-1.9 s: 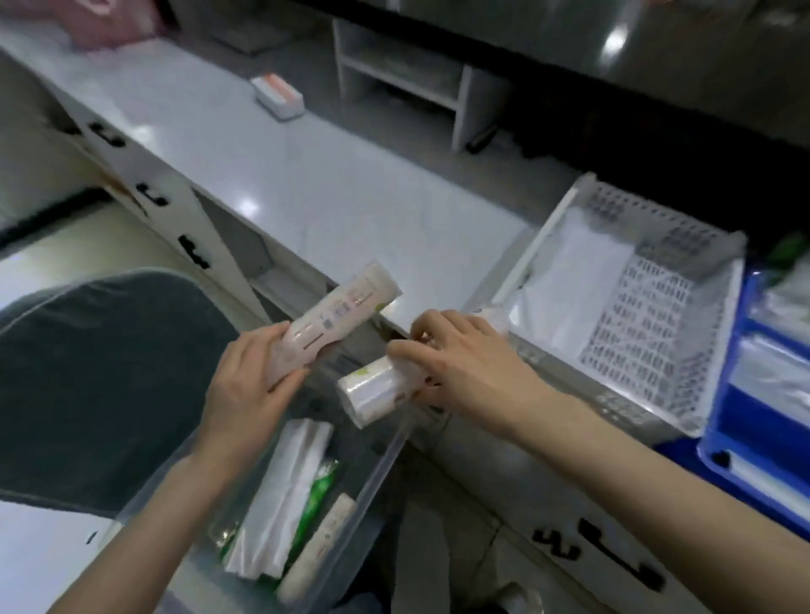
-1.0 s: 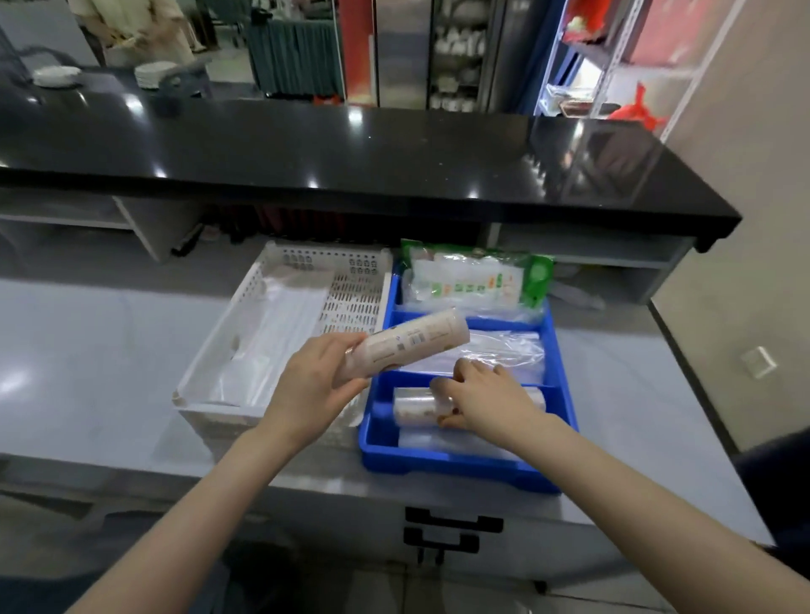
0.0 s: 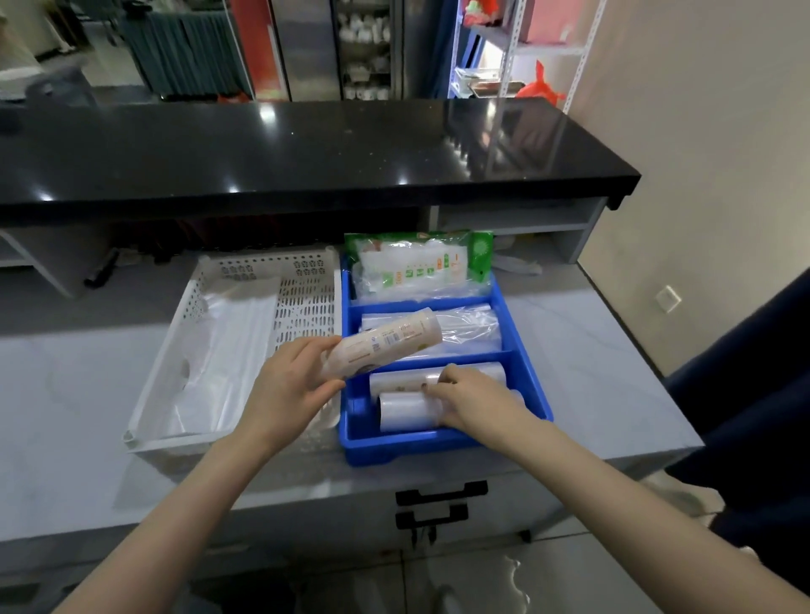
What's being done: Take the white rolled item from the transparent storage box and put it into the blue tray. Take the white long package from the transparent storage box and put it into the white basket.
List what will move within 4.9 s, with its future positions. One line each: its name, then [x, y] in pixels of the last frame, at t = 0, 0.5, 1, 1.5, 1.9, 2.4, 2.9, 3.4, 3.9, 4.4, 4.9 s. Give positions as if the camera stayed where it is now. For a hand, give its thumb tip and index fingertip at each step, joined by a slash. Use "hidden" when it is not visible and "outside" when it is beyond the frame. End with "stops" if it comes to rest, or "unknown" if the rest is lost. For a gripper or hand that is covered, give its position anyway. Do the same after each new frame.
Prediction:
white roll with beige label: [380, 344] [420, 364] [421, 393] hidden hidden hidden hidden hidden hidden hidden hidden
clear plastic film roll: [443, 409] [523, 331] [475, 370] [440, 383] [430, 391] stops
left hand: [340, 382]/[337, 337] [386, 387]/[390, 342] [389, 398]/[388, 371] [378, 410]/[376, 371] [322, 407]/[325, 387] outside outside outside outside outside outside
right hand: [432, 410]/[420, 384] [508, 345]/[497, 310] [465, 377]/[453, 348] [424, 394]/[412, 362] [348, 392]/[337, 358] outside outside outside outside outside outside

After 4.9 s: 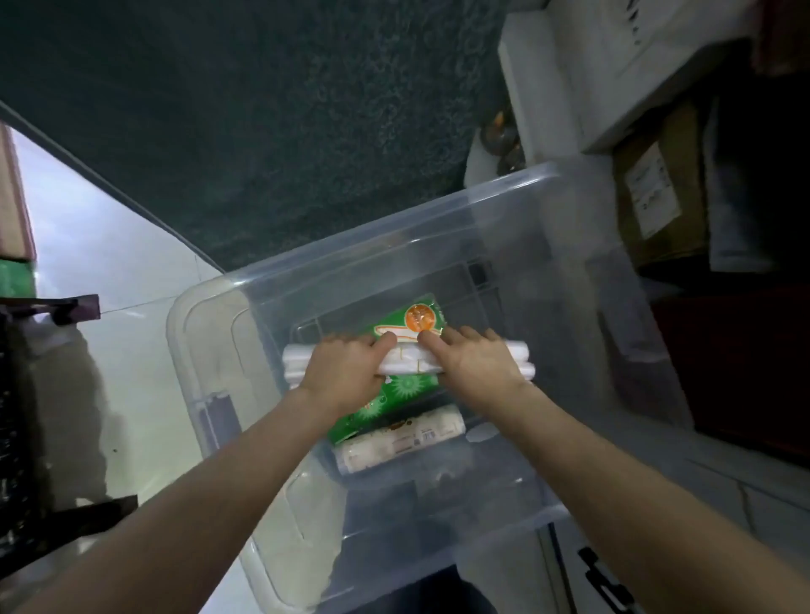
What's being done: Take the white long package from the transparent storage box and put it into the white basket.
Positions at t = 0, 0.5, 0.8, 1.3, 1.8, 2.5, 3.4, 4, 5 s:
long white banded package of bags: [409, 360] [644, 602] hidden hidden hidden outside outside hidden hidden
left hand: [384, 369]/[390, 333] outside/[567, 579] unknown
right hand: [445, 365]/[425, 329] outside unknown

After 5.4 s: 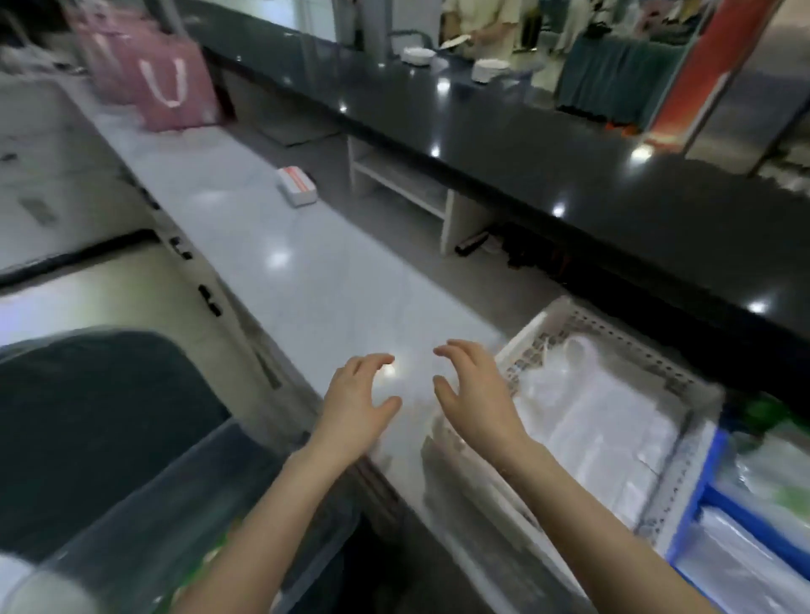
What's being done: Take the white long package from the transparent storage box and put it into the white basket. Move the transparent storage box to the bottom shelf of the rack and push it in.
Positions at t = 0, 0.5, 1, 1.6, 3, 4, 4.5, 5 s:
transparent storage box: [177, 532] [177, 532] [182, 568] outside hidden outside outside outside
left hand: [398, 395]/[394, 356] outside outside outside unknown
right hand: [438, 375]/[436, 349] [262, 468]/[258, 438] [288, 465]/[290, 433] [309, 510]/[312, 467] unknown

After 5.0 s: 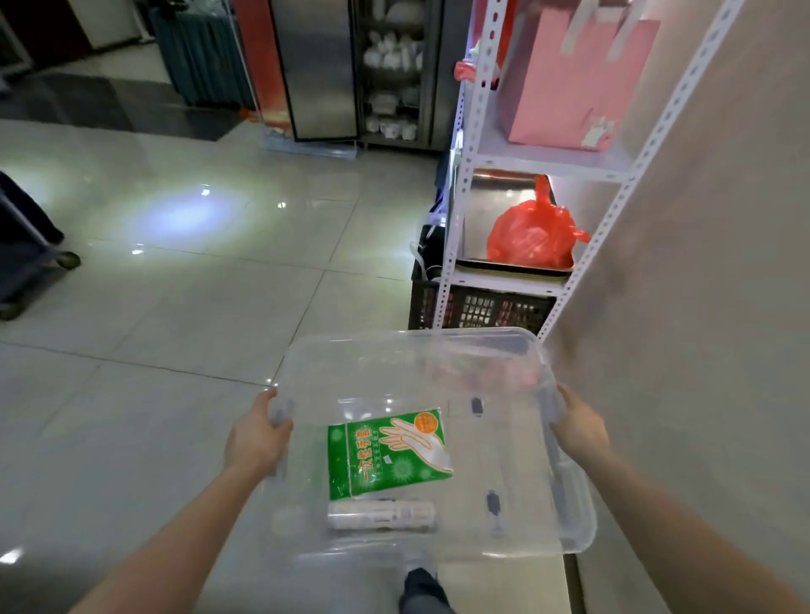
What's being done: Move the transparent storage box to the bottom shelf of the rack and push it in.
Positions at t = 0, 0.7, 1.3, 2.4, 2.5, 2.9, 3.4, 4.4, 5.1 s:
transparent storage box: [424, 446] [281, 264] [300, 186] [374, 138] [376, 145] [388, 193] [392, 235] [376, 219] [376, 219]
transparent box lid: hidden hidden hidden hidden hidden [447, 263] [447, 263] [447, 253] [410, 249]
left hand: [289, 413]/[274, 394] [187, 248]/[178, 245] [246, 168]/[242, 161] [378, 131]/[391, 128] [383, 138]/[395, 135] [397, 178]/[408, 176] [402, 223]/[411, 220] [403, 205]/[410, 201] [399, 215]/[407, 204]
right hand: [548, 413]/[553, 391] [362, 234]/[365, 226] [365, 188]/[370, 184] [375, 180]/[394, 181] [375, 187]/[393, 188] [380, 228]/[395, 234] [391, 269]/[401, 270] [420, 218]/[425, 218] [374, 225]/[378, 219]

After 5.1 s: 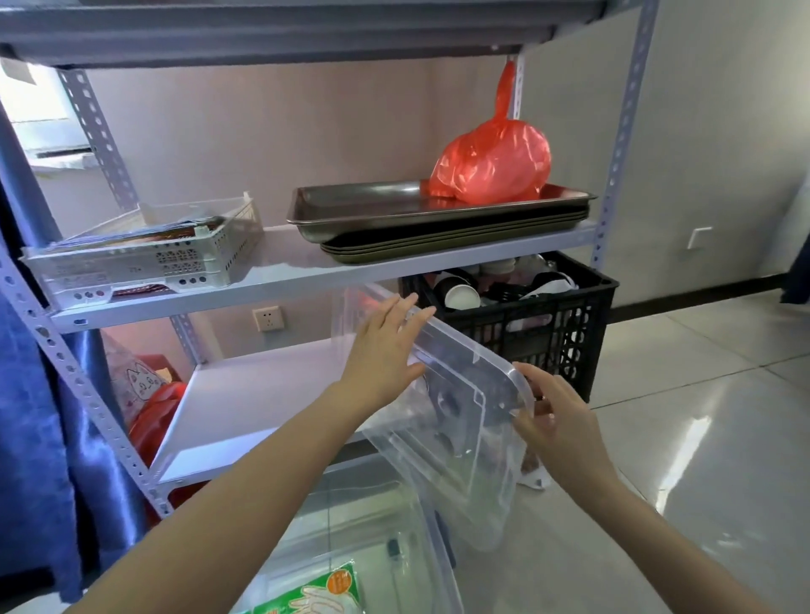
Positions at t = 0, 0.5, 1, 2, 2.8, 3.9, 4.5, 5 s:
transparent storage box: [348, 544] [348, 544] [348, 544] [348, 544] [348, 544] [262, 603] [215, 525] [238, 415]
transparent box lid: [433, 408] [435, 415] [345, 467] [319, 577] [312, 586] [312, 592] [285, 485] [295, 395]
left hand: [427, 360]/[430, 306] [417, 374]/[423, 344] [315, 468]/[316, 457] outside outside outside [79, 565]/[54, 533] [129, 439]/[108, 407]
right hand: [510, 407]/[511, 369] [572, 424]/[563, 395] [478, 421]/[478, 430] [423, 553]/[426, 513] [419, 527]/[449, 509] [421, 551]/[434, 511] [414, 450]/[430, 406] [412, 369]/[421, 337]

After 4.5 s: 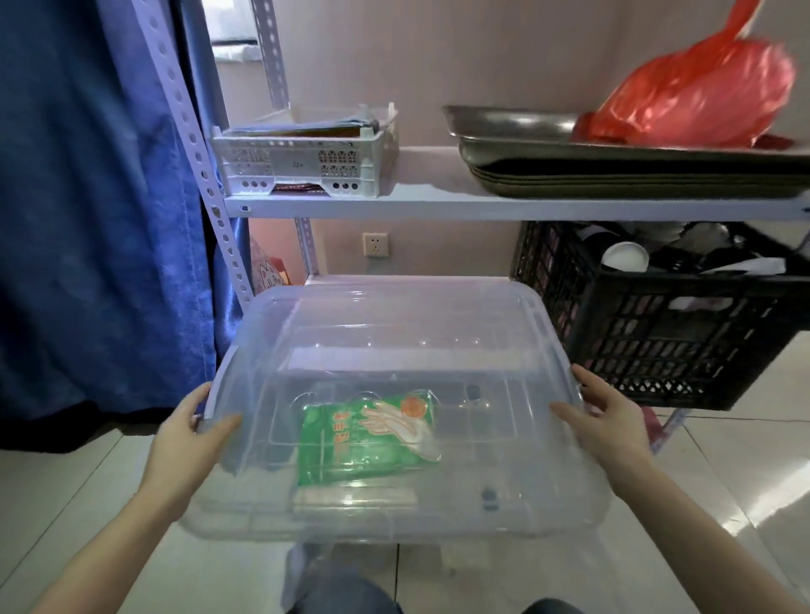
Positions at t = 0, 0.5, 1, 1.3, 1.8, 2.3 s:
transparent storage box: [395, 424] [407, 341] [408, 316] [412, 308] [424, 298] [422, 297]
transparent box lid: [395, 403] [409, 314] [409, 272] [410, 265] [424, 251] [425, 247]
left hand: [241, 419]/[223, 387] [279, 325]/[264, 293] [347, 319]/[345, 302] [358, 304]/[352, 290] [369, 281]/[363, 260] [364, 296]/[361, 251]
right hand: [549, 407]/[572, 368] [558, 324]/[572, 292] [539, 271]/[546, 255] [511, 265]/[515, 252] [485, 279]/[480, 260] [483, 277]/[477, 255]

